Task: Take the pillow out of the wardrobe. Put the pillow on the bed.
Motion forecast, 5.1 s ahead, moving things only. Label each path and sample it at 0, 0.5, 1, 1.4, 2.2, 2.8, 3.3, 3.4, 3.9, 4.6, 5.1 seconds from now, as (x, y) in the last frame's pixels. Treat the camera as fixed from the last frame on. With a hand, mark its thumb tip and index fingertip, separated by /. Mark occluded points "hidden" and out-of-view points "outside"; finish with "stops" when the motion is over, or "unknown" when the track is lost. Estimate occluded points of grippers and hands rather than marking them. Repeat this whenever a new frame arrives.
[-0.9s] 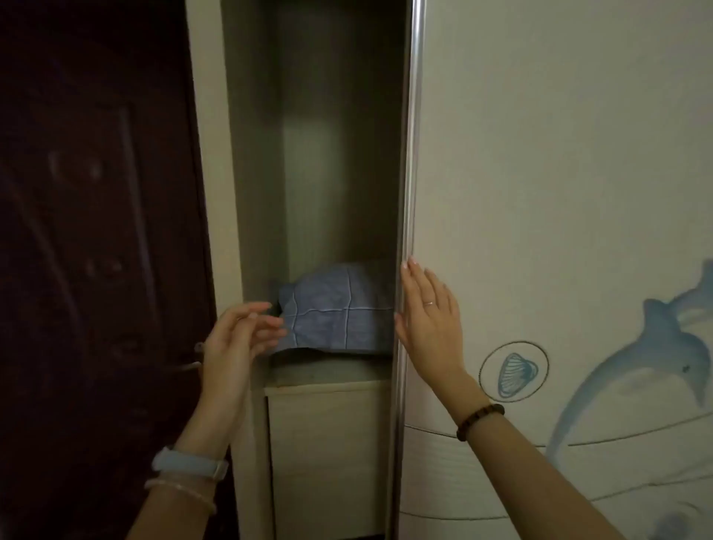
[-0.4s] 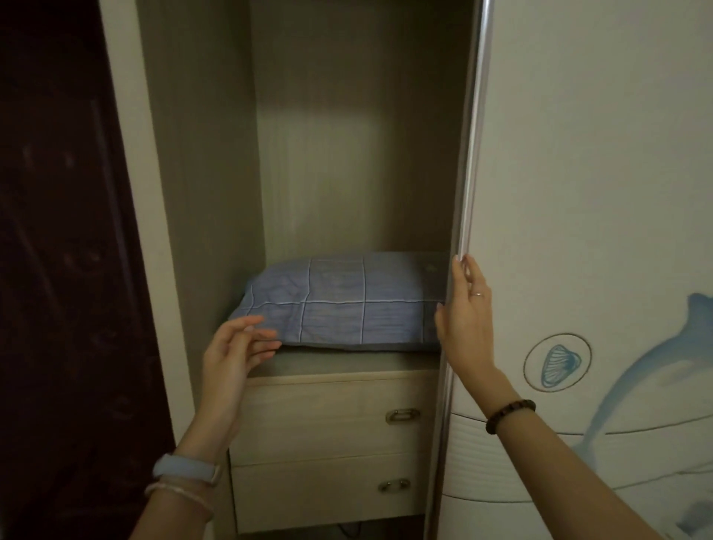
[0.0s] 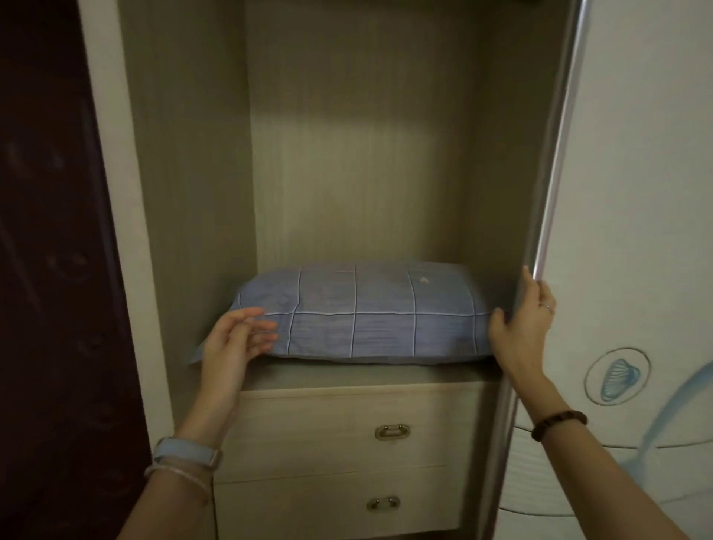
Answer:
white sliding wardrobe door with dolphins: (629, 267) (694, 275) (657, 268) (657, 268) (657, 268) (657, 268) (657, 268) (657, 268) (657, 268) (657, 268) hidden
blue checked pillow: (359, 312) (359, 312) (359, 312) (386, 301) (380, 296) (374, 291) (332, 386) (278, 438) hidden hidden hidden
left hand: (248, 319)/(263, 313) (285, 302)/(301, 297) (273, 291)/(283, 283) (260, 291)/(244, 283) (270, 275)/(263, 283) (258, 228)/(259, 244) (195, 221)/(202, 242) (171, 220)/(183, 243) (142, 259)/(162, 306) unknown
right hand: (502, 312)/(529, 270) (554, 310)/(585, 267) (546, 287)/(571, 257) (491, 296)/(502, 284) (497, 280)/(502, 291) (497, 239)/(502, 253) (570, 230)/(576, 249) (593, 230)/(602, 248) unknown

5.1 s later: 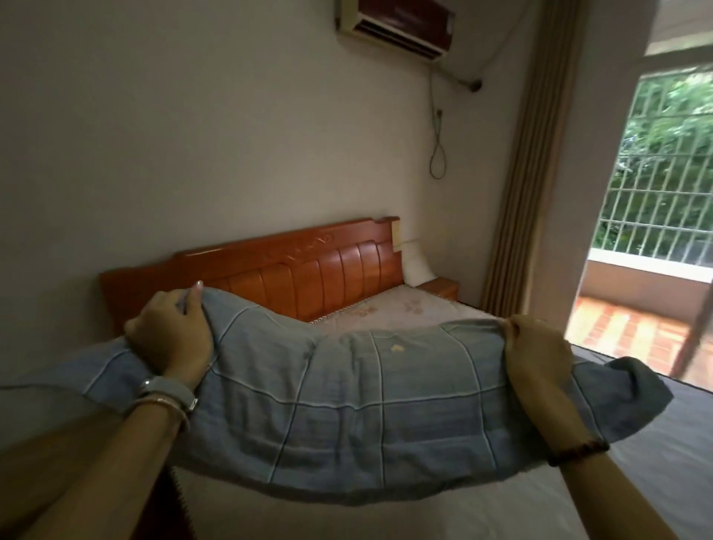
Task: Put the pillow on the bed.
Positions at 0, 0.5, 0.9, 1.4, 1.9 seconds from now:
blue checked pillow: (354, 409) (339, 368) (343, 405) (335, 502) (325, 538)
left hand: (192, 282)/(189, 302) (268, 248)/(268, 260) (297, 285)/(298, 294) (304, 394)/(303, 404) (275, 453)/(275, 454)
right hand: (511, 319)/(510, 328) (498, 343)/(499, 356) (501, 409)/(505, 422) outside outside

